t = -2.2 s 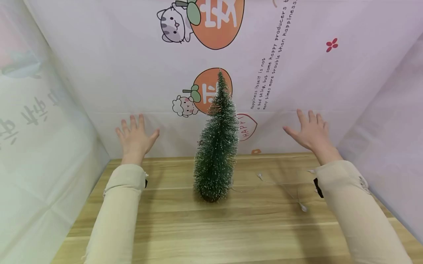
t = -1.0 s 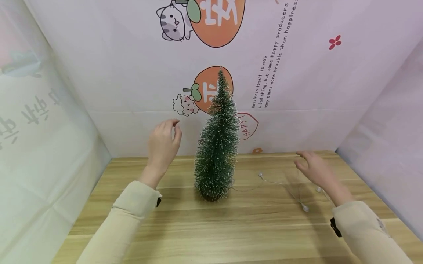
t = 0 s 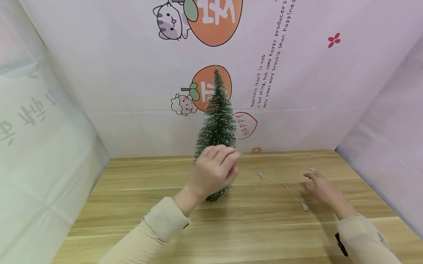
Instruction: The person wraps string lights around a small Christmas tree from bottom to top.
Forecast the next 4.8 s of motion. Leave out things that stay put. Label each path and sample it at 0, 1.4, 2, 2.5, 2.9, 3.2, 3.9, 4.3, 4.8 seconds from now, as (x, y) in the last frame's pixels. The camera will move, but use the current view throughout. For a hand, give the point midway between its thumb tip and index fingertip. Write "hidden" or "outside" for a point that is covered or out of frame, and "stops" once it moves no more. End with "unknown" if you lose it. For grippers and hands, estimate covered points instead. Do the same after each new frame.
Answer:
white string lights with clear bulbs: (299, 197) (299, 197) (296, 195) (297, 195) (298, 194) (297, 193) (300, 186) (300, 178) (303, 168)
left hand: (241, 156) (263, 190) (274, 196) (294, 210) (296, 212) (287, 207) (278, 190) (280, 180) (279, 171)
right hand: (308, 180) (316, 185) (317, 194) (316, 194) (318, 192) (314, 191) (313, 185) (316, 178) (320, 165)

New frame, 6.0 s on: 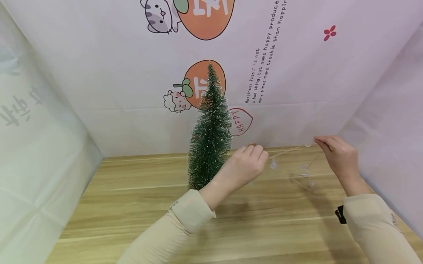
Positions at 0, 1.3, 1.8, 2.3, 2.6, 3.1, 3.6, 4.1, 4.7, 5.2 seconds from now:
white string lights with clear bulbs: (297, 147) (294, 140) (286, 135) (275, 129) (271, 123) (269, 116) (260, 107) (251, 95) (247, 88) (243, 85)
left hand: (267, 155) (234, 152) (220, 149) (202, 143) (199, 143) (198, 137) (189, 129) (181, 128) (176, 126) (176, 126)
right hand: (320, 139) (345, 121) (344, 113) (336, 107) (335, 99) (338, 85) (333, 70) (324, 58) (326, 35) (326, 30)

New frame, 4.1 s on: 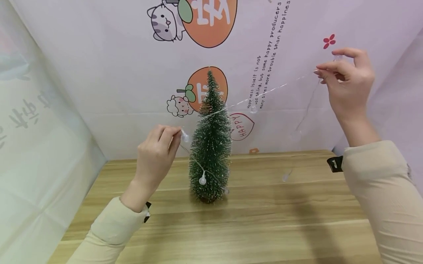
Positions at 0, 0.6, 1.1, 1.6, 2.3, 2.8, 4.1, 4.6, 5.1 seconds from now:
white string lights with clear bulbs: (252, 100) (248, 93) (245, 90) (241, 88) (229, 81) (220, 77) (210, 72) (212, 54) (213, 65)
left hand: (184, 131) (179, 130) (179, 130) (177, 130) (172, 131) (170, 126) (173, 115) (169, 116) (169, 118)
right hand: (323, 65) (325, 43) (324, 38) (313, 35) (296, 3) (277, 0) outside (262, 3) (259, 21)

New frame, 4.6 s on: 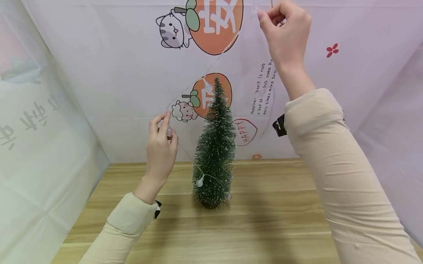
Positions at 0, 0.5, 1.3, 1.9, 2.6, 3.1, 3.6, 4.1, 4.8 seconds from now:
white string lights with clear bulbs: (218, 62) (219, 72) (226, 82) (235, 101) (244, 115) (249, 122) (251, 127) (252, 136) (253, 150)
left hand: (175, 120) (175, 122) (176, 126) (182, 133) (190, 140) (196, 141) (195, 140) (195, 143) (190, 141)
right hand: (268, 14) (264, 31) (272, 52) (280, 73) (297, 88) (305, 98) (313, 107) (318, 115) (322, 121)

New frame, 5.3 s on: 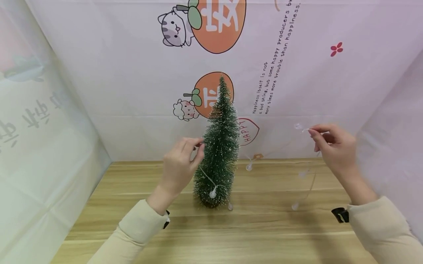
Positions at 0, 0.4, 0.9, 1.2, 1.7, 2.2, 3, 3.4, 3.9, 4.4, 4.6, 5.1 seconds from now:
white string lights with clear bulbs: (250, 161) (245, 166) (242, 169) (241, 170) (246, 172) (246, 170) (236, 164) (233, 163) (229, 163) stops
left hand: (207, 143) (215, 146) (226, 151) (234, 154) (248, 163) (247, 165) (230, 159) (223, 160) (217, 158) (210, 153) (208, 151) (201, 145)
right hand: (314, 131) (300, 141) (286, 150) (279, 155) (265, 164) (262, 166) (276, 155) (278, 153) (281, 146) (281, 135) (286, 129) (300, 117)

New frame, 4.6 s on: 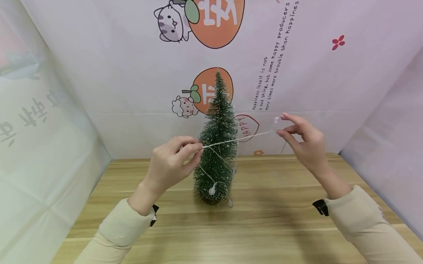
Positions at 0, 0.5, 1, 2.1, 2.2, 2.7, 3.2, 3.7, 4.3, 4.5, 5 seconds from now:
white string lights with clear bulbs: (225, 159) (223, 159) (223, 158) (221, 158) (221, 158) (219, 159) (217, 159) stops
left hand: (205, 148) (197, 141) (193, 138) (190, 133) (189, 133) (186, 135) (181, 135) (187, 138) (187, 141) (186, 142) (183, 143)
right hand: (285, 125) (300, 113) (310, 105) (312, 63) (308, 60) (295, 41) (277, 25) (261, 15) (246, 16) (243, 10) (242, 13)

